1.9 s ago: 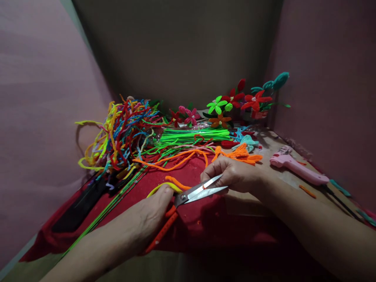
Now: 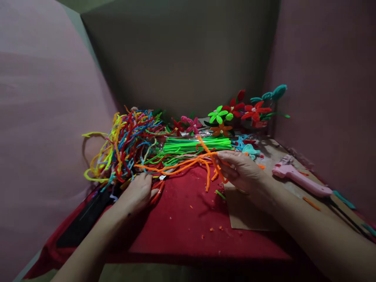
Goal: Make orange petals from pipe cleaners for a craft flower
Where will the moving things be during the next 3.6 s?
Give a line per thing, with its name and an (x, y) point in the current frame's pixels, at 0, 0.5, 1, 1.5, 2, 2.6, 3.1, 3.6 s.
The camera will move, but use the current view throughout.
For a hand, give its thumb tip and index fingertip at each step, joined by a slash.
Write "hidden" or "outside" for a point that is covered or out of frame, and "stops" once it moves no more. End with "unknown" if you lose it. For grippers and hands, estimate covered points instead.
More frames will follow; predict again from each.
short orange pipe cleaner pieces: (211, 157) (205, 155) (197, 155) (195, 160) (191, 162) (198, 157) (195, 154) (197, 152)
left hand: (159, 187)/(155, 183) (215, 155)/(214, 157) (198, 147)/(202, 155) (196, 151)/(195, 151) (190, 147)/(187, 154) (205, 160)/(199, 168) (204, 156)/(198, 162) (207, 160)/(204, 166)
right hand: (218, 156)/(216, 158) (215, 157)/(213, 159) (206, 168)/(204, 175) (201, 178)/(207, 184) (203, 182)/(207, 191) (206, 176)/(210, 186) (206, 174)/(205, 172) (207, 170)/(208, 171)

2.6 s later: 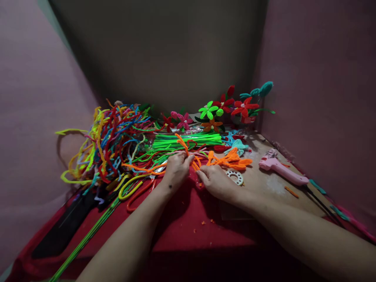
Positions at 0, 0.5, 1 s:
right hand: (197, 172)/(201, 183) (197, 171)/(196, 169) (198, 166)/(199, 167)

